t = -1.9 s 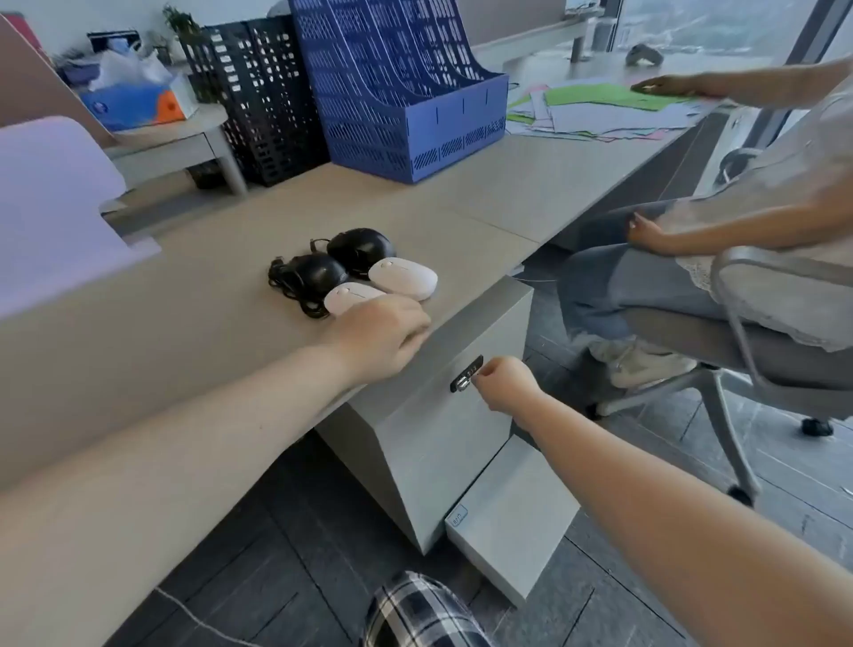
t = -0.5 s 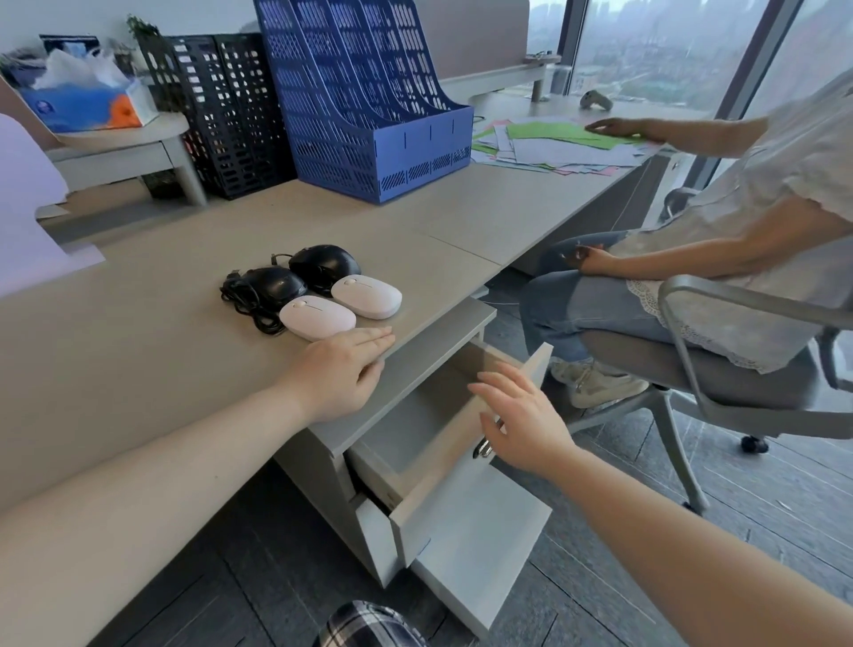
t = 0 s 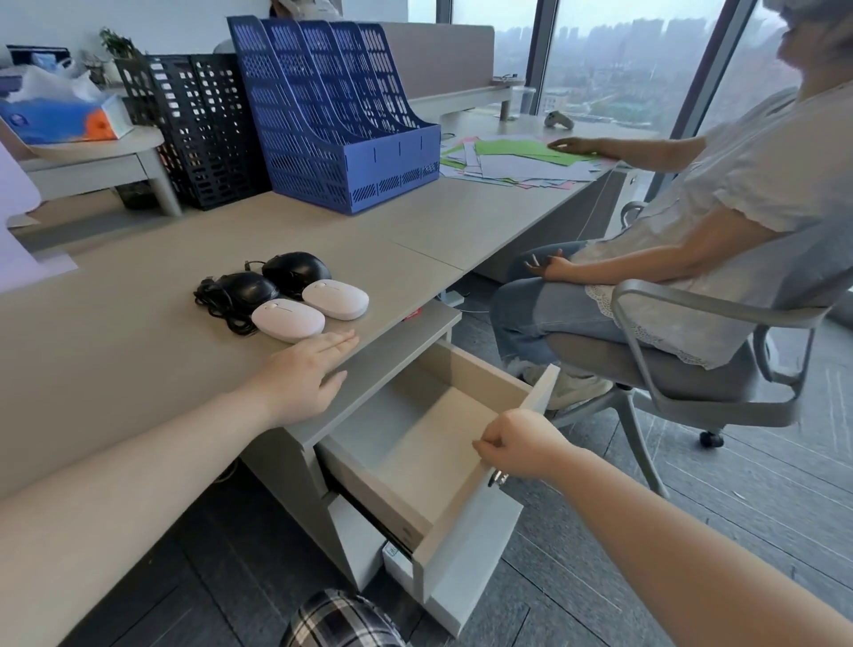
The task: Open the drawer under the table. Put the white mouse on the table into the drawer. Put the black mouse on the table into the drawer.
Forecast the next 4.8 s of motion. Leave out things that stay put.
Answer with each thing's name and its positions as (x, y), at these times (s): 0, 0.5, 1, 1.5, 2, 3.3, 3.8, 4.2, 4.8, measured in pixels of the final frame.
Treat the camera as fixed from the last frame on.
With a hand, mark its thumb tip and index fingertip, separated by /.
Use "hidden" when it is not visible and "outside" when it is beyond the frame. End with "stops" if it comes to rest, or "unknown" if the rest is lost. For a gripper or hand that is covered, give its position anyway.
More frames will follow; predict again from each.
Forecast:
light wooden drawer: (440, 460) (473, 488) (472, 467) stops
white wireless mouse: (288, 319) (288, 319) (288, 319) (286, 318) (309, 311) (420, 443) (422, 424) (412, 440) (412, 440)
white wireless mouse: (335, 299) (335, 299) (335, 299) (328, 292) (350, 289) (432, 413) (439, 408) (435, 417) (435, 417)
left hand: (343, 369)/(356, 332) (344, 378)/(355, 330) (337, 354)/(345, 348) (308, 321)/(269, 297) (341, 325)/(279, 282) (450, 444)/(402, 427) (437, 420)/(399, 397) (404, 346)/(398, 352) (285, 286)/(237, 261)
right hand: (476, 437)/(508, 455) (541, 477)/(573, 493) (452, 387)/(479, 409) (322, 301)/(334, 273) (344, 304)/(351, 264) (420, 428)/(426, 398) (432, 398)/(435, 391) (433, 337)/(447, 358) (288, 277)/(304, 239)

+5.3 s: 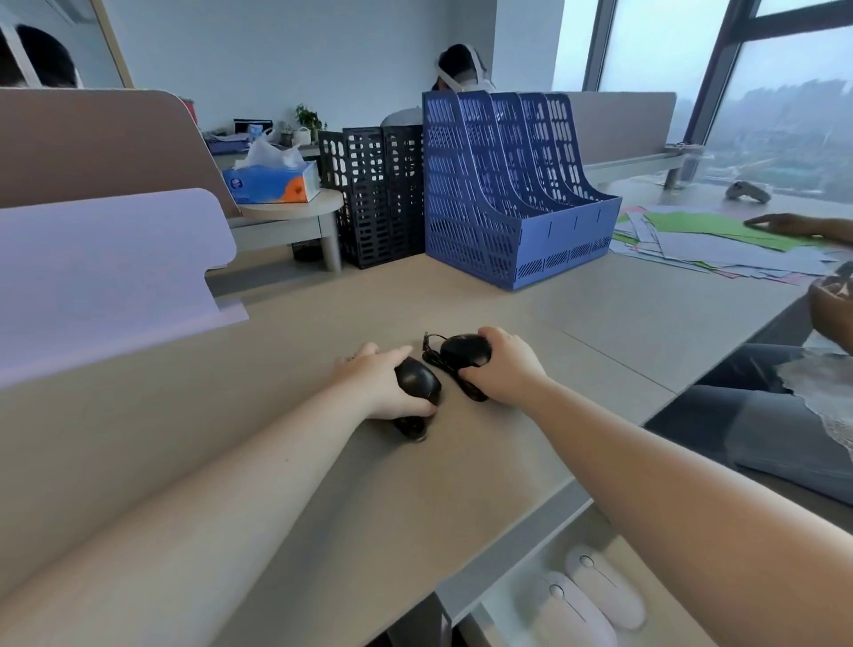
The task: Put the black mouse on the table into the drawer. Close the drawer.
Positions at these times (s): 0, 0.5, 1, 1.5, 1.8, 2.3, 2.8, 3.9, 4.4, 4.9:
light wooden drawer: (633, 627) (633, 627) (633, 627) (633, 627) (633, 627) (633, 627) (633, 627) outside outside (558, 564)
black wired mouse: (414, 383) (446, 391) (491, 466) (643, 543) outside outside outside outside outside hidden
black wired mouse: (467, 352) (530, 355) (629, 411) (772, 487) outside outside outside outside outside hidden
left hand: (439, 403)/(410, 344) (468, 425)/(442, 376) (499, 498)/(491, 445) (616, 569)/(623, 519) outside outside outside (689, 577)/(678, 539) (512, 440)/(481, 408) (498, 422)/(479, 389)
right hand: (462, 368)/(476, 336) (528, 373)/(546, 341) (620, 430)/(634, 401) (744, 504)/(747, 458) outside/(843, 636) outside outside/(674, 615) outside outside (639, 541)/(638, 530)

